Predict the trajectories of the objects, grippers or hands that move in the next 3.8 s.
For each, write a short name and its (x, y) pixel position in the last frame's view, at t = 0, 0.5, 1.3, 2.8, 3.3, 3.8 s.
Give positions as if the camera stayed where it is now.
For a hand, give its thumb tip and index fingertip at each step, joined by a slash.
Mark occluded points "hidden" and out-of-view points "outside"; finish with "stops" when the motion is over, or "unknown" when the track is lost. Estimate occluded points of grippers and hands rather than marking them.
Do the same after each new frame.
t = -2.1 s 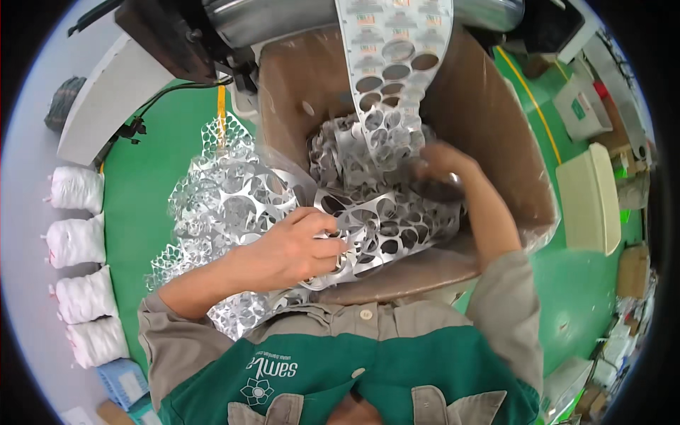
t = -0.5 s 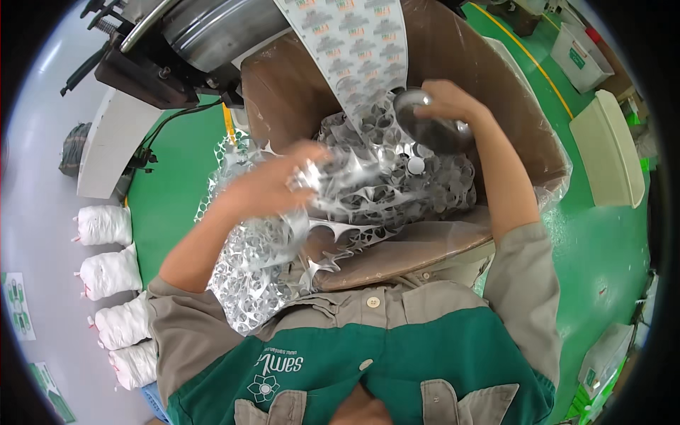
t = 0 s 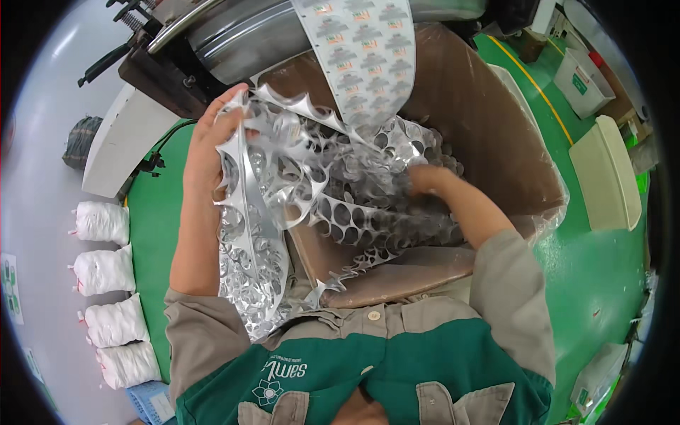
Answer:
stainless steel bowl: (420, 200) (419, 80) (388, 191) (456, 169) (409, 211) (431, 182)
long perforated silver foil strip: (297, 170) (336, 218) (290, 187) (292, 213) (251, 221) (318, 221)
left hand: (243, 117)/(246, 94) (277, 237)/(312, 228) (257, 156)/(257, 132) (167, 225)/(174, 193) (138, 222)/(124, 183) (291, 215)/(284, 159)
right hand: (404, 189)/(404, 181) (429, 103)/(406, 105) (389, 164)/(392, 158) (436, 172)/(438, 159) (401, 193)/(397, 173) (421, 177)/(422, 156)

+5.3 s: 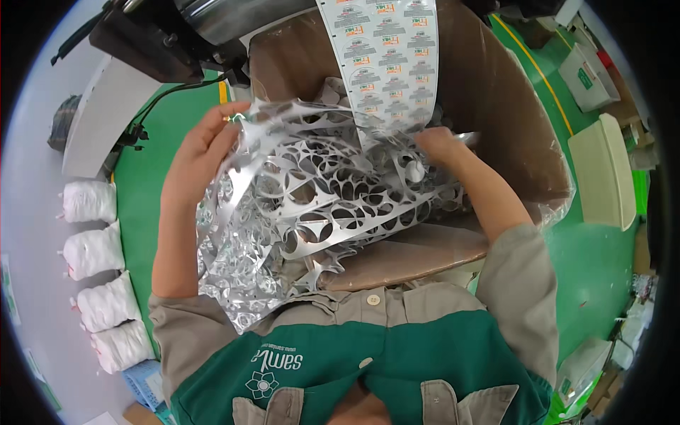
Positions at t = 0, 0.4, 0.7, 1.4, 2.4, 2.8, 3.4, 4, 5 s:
stainless steel bowl: (446, 149) (449, 74) (459, 152) (435, 161) (395, 60) (433, 164) (436, 123) (389, 71) (459, 174)
long perforated silver foil strip: (308, 181) (296, 176) (299, 170) (321, 183) (290, 169) (285, 196) (375, 213) (272, 131) (317, 153)
left hand: (242, 135)/(251, 112) (231, 113)/(244, 89) (213, 113)/(221, 93) (270, 180)/(263, 125) (159, 137)/(169, 90) (134, 219)/(124, 206) (365, 258)/(362, 205) (245, 103)/(246, 85) (317, 198)/(318, 141)
right hand: (421, 158)/(422, 146) (454, 70)/(431, 61) (433, 173)/(433, 155) (432, 160)/(439, 146) (467, 45)/(435, 46) (426, 163)/(430, 144) (438, 124)/(444, 105) (454, 67)/(434, 64) (448, 156)/(454, 148)

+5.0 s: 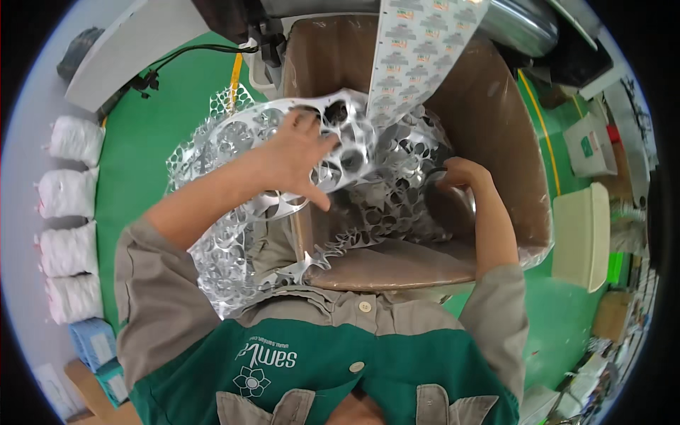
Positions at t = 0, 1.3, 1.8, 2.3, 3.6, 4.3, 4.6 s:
stainless steel bowl: (449, 204) (458, 88) (461, 194) (413, 179) (431, 202) (416, 182) (445, 201)
long perforated silver foil strip: (329, 149) (331, 136) (302, 122) (311, 107) (299, 127) (170, 203) (264, 216)
left hand: (317, 193)/(333, 138) (322, 114)/(313, 89) (275, 79)/(276, 77) (282, 64)/(292, 65) (136, 35)/(170, 17) (53, 206)/(41, 177) (174, 241)/(170, 237)
right hand: (445, 185)/(451, 179) (511, 99)/(499, 89) (439, 200)/(438, 181) (413, 186)/(419, 166) (429, 179)/(435, 167) (422, 177)/(428, 168) (443, 187)/(447, 175)

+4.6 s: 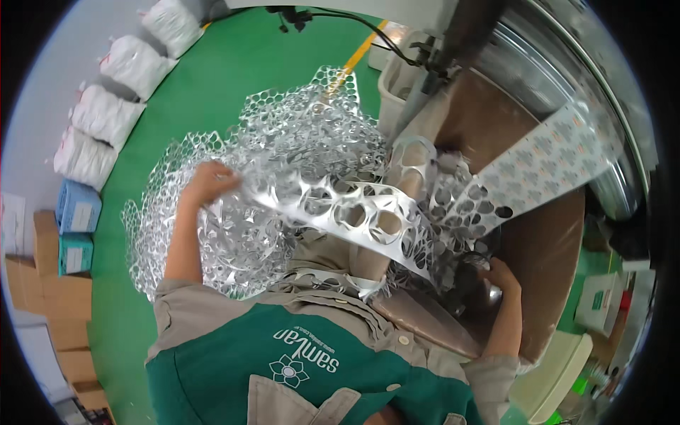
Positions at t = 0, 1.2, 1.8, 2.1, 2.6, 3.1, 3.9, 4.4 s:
stainless steel bowl: (476, 285) hidden hidden (459, 251) (513, 272) (477, 268) (528, 240) (500, 270)
long perforated silver foil strip: (335, 212) (428, 243) (411, 205) (386, 234) (439, 217) (406, 226) (387, 234) (389, 238)
left hand: (236, 182)/(232, 174) (256, 258)/(246, 254) (258, 213)/(253, 204) (251, 155)/(260, 120) (498, 151)/(492, 119) (425, 239)/(427, 227) (452, 214)/(446, 216) (430, 235)/(423, 236)
right hand: (482, 273)/(489, 266) (474, 283)/(481, 282) (467, 274)/(474, 270) (468, 268)/(480, 263) (514, 280)/(527, 278) (492, 257)/(495, 260) (551, 261)/(548, 248) (514, 258)/(514, 255)

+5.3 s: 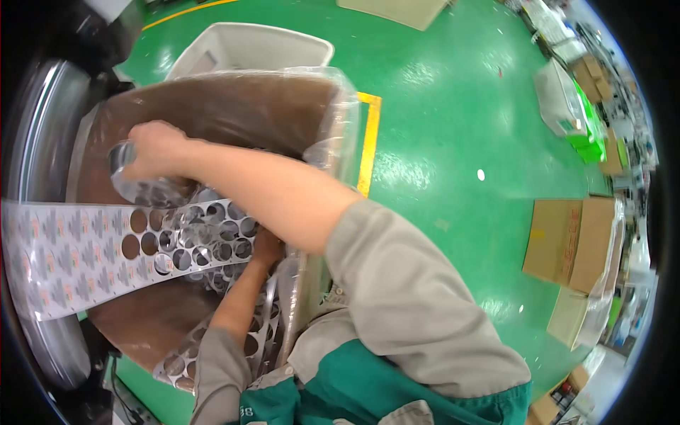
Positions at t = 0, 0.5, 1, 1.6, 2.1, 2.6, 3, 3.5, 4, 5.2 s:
stainless steel bowl: (149, 178) (184, 210) (214, 234) (140, 144) (219, 194) (219, 219) (147, 283) (133, 267) (237, 210) (234, 189)
long perforated silver foil strip: (218, 239) (182, 281) (200, 318) (245, 273) (268, 268) (246, 310) (261, 291) (244, 303) (219, 295) (184, 331)
left hand: (283, 231)/(284, 214) (148, 272)/(141, 262) (132, 336)/(126, 321) (214, 312)/(218, 308) (229, 308)/(231, 308) (213, 392)/(211, 385) (239, 374)/(235, 370) (185, 354)/(184, 344) (162, 350)/(162, 345) outside
right hand: (127, 177)/(141, 149) (140, 171)/(141, 146) (190, 220)/(197, 191) (126, 84)/(108, 103) (192, 203)/(190, 184) (200, 223)/(196, 202) (123, 241)/(128, 244) (122, 251)/(121, 230) (228, 217)/(222, 209) (220, 195)/(213, 181)

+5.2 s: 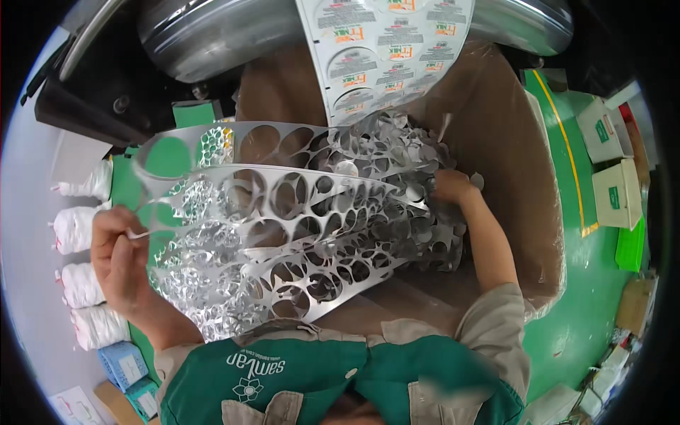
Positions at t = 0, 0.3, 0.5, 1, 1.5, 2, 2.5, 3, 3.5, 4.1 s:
stainless steel bowl: (441, 202) (382, 184) (384, 194) (427, 202) (395, 186) (364, 189) (398, 214) (437, 199) (413, 151) (336, 147)
long perforated silver foil strip: (297, 207) (276, 246) (284, 242) (298, 233) (301, 238) (259, 230) (269, 221) (263, 218) (316, 228) (333, 277)
left hand: (120, 240)/(122, 226) (152, 314)/(169, 289) (63, 315)/(66, 291) (257, 233)/(230, 161) (221, 246)/(229, 228) (231, 222)/(230, 192) (182, 241)/(188, 225) (113, 244)/(110, 230) (293, 234)/(280, 154) (260, 298)/(288, 285)
right hand: (432, 190)/(439, 176) (462, 137)/(423, 119) (393, 177)/(402, 165) (419, 194)/(424, 178) (402, 175)/(402, 165) (446, 155)/(412, 137) (417, 202)/(417, 183) (412, 212)/(416, 197) (433, 165)/(438, 148) (440, 129)/(403, 127)

